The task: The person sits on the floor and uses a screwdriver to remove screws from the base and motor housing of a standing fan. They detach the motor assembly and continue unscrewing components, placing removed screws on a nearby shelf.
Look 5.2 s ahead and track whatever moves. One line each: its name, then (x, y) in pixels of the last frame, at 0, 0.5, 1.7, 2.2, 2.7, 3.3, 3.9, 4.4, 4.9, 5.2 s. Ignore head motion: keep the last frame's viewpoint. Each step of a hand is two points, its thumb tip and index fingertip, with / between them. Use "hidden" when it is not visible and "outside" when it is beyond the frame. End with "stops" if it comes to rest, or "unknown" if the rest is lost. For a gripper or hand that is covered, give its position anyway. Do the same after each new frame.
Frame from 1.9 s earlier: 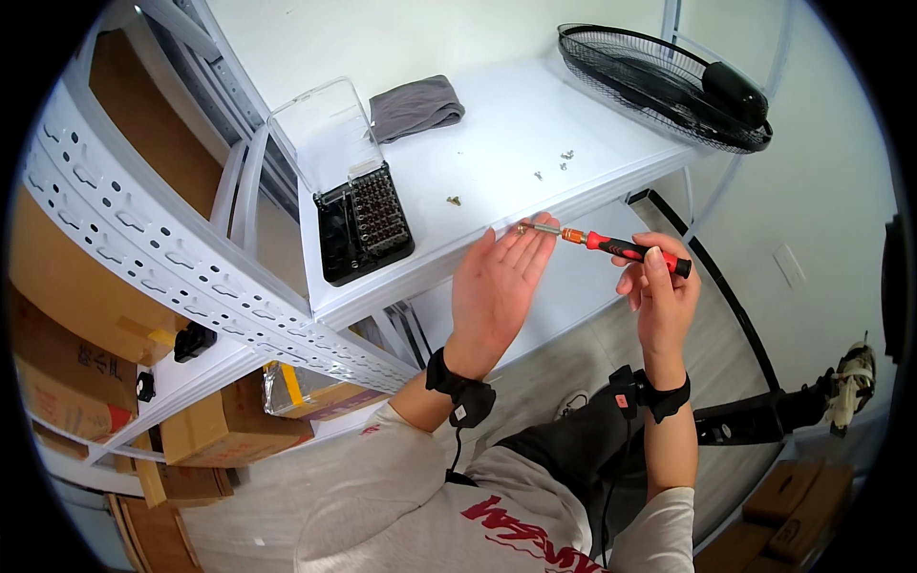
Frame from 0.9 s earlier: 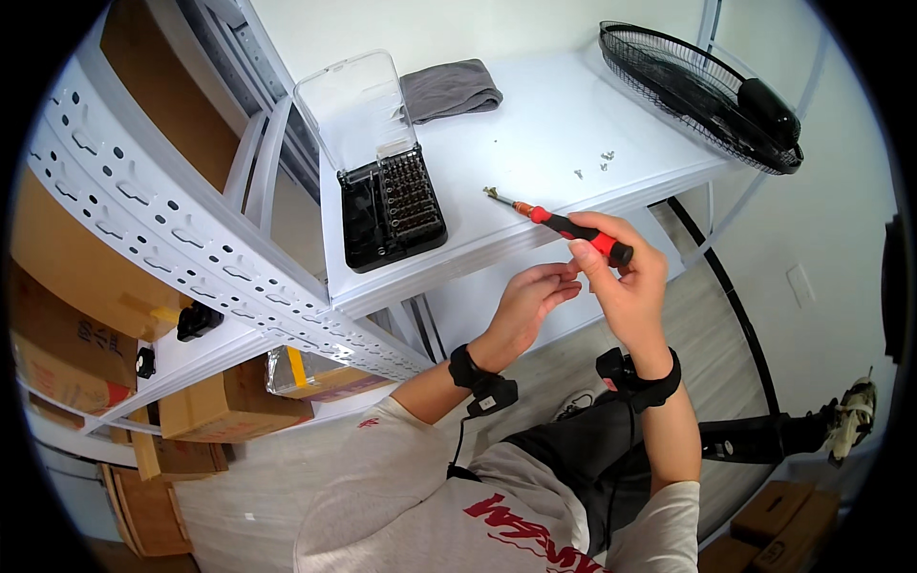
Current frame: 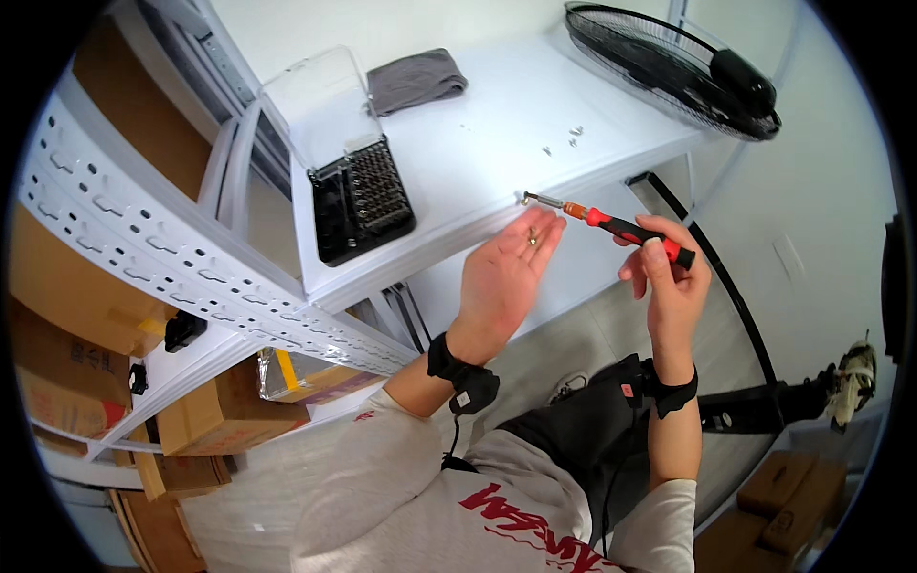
red and black screwdriver: (612, 225) (711, 342) (729, 463) (721, 454) (720, 452) (719, 448) (729, 448) (790, 474) (805, 469) (806, 471)
small brass screw: (532, 238) hidden (715, 407) (717, 385) (720, 385) (719, 379) (747, 378) hidden hidden hidden
small brass screw: (523, 199) (674, 302) hidden (718, 388) (721, 389) (720, 383) (749, 394) (830, 428) (838, 434) (839, 436)
left hand: (519, 233)/(539, 212) (661, 297)/(671, 298) (726, 396)/(726, 409) (723, 392)/(724, 392) (725, 392)/(725, 390) (727, 384)/(727, 383) (754, 365)/(751, 376) (786, 331)/(789, 333) (828, 354)/(834, 307) (824, 380)/(848, 304)
right hand: (646, 238)/(637, 219) (732, 356)/(726, 344) (734, 479)/(736, 470) (721, 470)/(727, 463) (716, 469)/(724, 461) (711, 463)/(722, 460) (719, 459)/(733, 457) (771, 490)/(787, 489) (784, 482)/(801, 484) (785, 486)/(801, 487)

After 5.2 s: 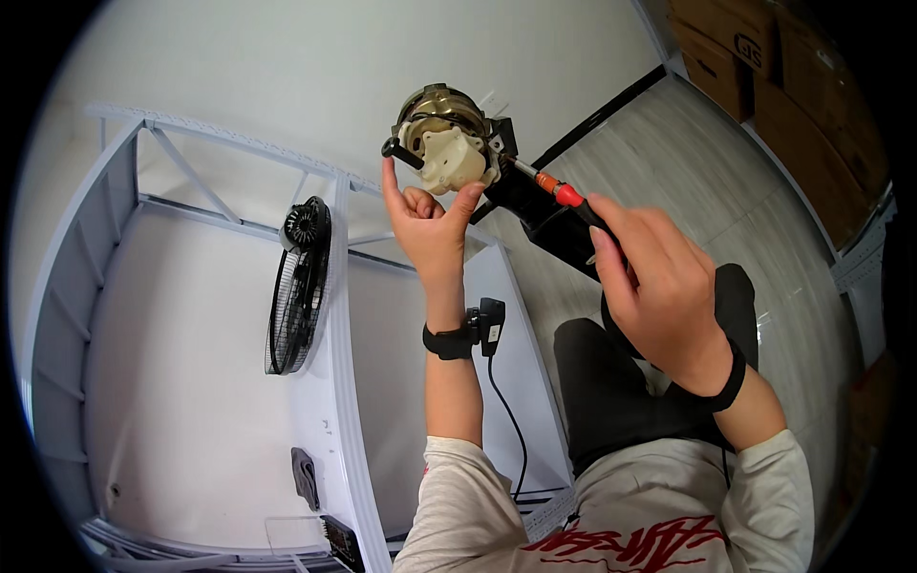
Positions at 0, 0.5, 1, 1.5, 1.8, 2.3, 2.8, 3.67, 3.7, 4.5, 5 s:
red and black screwdriver: (576, 203) (580, 203) (573, 201) (578, 178) (579, 179) (571, 182) (575, 170) (588, 171) (589, 172) (628, 156) (548, 158)
fan motor assembly with cream gearbox: (443, 140) (444, 135) (450, 134) (455, 127) (459, 125) (461, 124) (459, 121) (460, 125) (461, 126) (455, 134) (442, 138)
left hand: (478, 182)/(395, 160) (474, 160)/(409, 152) (477, 169)/(383, 157) (477, 172)/(441, 146) (479, 166)/(441, 142) (476, 164)/(442, 144) (473, 166)/(441, 144) (473, 165)/(442, 144) (475, 164)/(443, 143) (489, 153)/(410, 159) (495, 163)/(426, 163)
right hand: (606, 240)/(603, 203) (609, 240)/(607, 203) (600, 240)/(599, 201) (604, 216)/(605, 178) (602, 218)/(607, 182) (598, 218)/(595, 183) (598, 209)/(601, 171) (617, 196)/(613, 169) (618, 198)/(613, 170) (659, 182)/(627, 157) (571, 195)/(549, 169)

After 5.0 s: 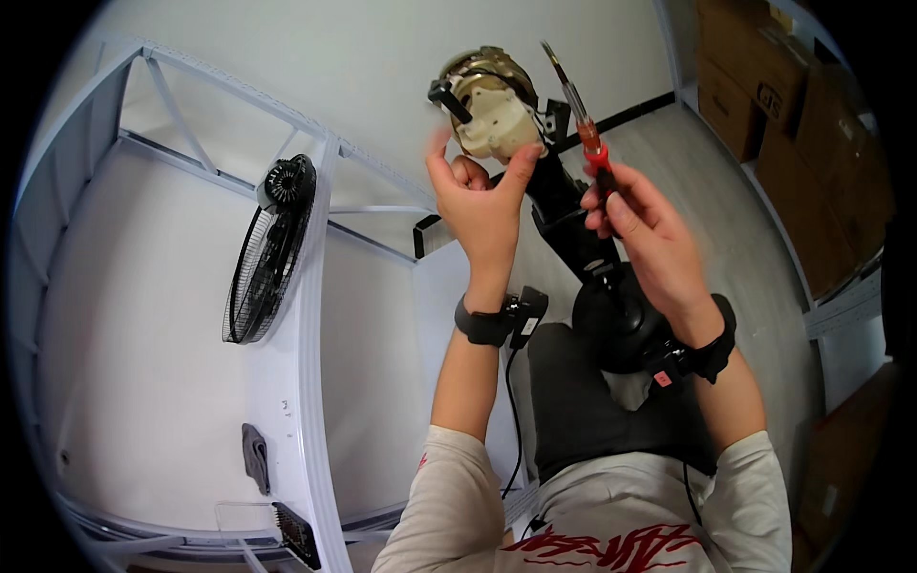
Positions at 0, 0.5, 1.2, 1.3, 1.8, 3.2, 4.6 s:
red and black screwdriver: (596, 155) (585, 96) (609, 64) (598, 67) (597, 67) (613, 195) (605, 145)
left hand: (533, 147)/(451, 133) (524, 153)/(452, 125) (521, 162)/(424, 118) (523, 160)/(422, 110) (535, 157)/(438, 85) (531, 145)/(453, 84) (517, 159)/(428, 98)
right hand: (615, 197)/(591, 166) (555, 145)/(566, 113) (554, 97)/(562, 81) (551, 102)/(557, 86) (554, 109)/(563, 91) (630, 239)/(638, 207) (640, 197)/(643, 174)

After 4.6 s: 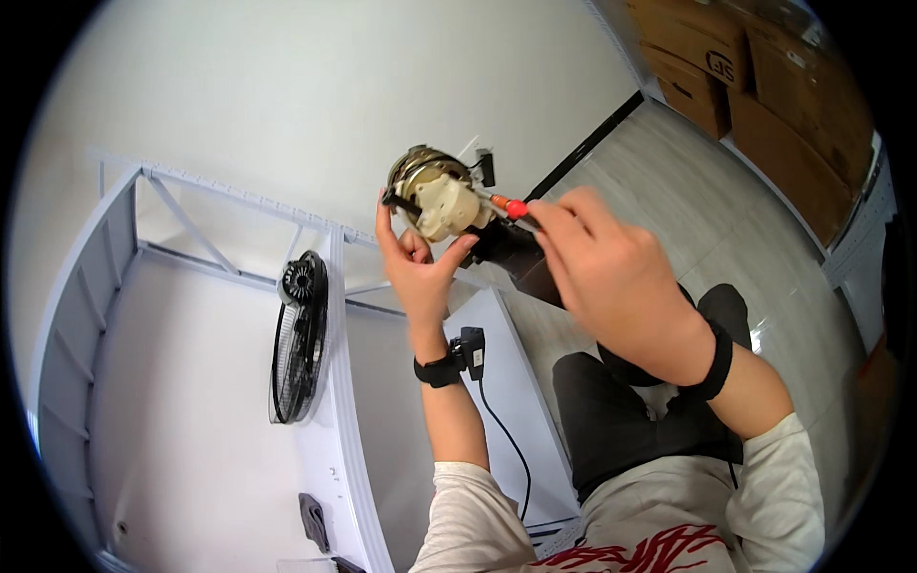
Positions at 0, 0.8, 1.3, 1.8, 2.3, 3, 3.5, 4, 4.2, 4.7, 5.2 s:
red and black screwdriver: (521, 212) (529, 214) (547, 201) (558, 185) (551, 197) (561, 189) (560, 184) (518, 208) stops
fan motor assembly with cream gearbox: (434, 193) (443, 187) (435, 195) (440, 187) (437, 189) (436, 199) (446, 181) (439, 194) (430, 202) (432, 212) (426, 231)
left hand: (473, 232)/(389, 198) (466, 216)/(418, 201) (467, 213)/(395, 193) (476, 219)/(441, 218) (462, 211)/(447, 226) (443, 231)/(388, 173) (459, 214)/(415, 187) (451, 226)/(415, 195) (445, 229)/(414, 207) (449, 238)/(424, 208) (444, 249)/(393, 225)
right hand: (568, 245)/(561, 226) (560, 226)/(527, 205) (569, 211)/(548, 184) (574, 200)/(564, 175) (568, 214)/(556, 188) (564, 200)/(569, 174) (573, 201)/(573, 174) (543, 235)/(551, 213) (550, 238)/(566, 230) (548, 227)/(555, 217) (555, 246)/(554, 212)

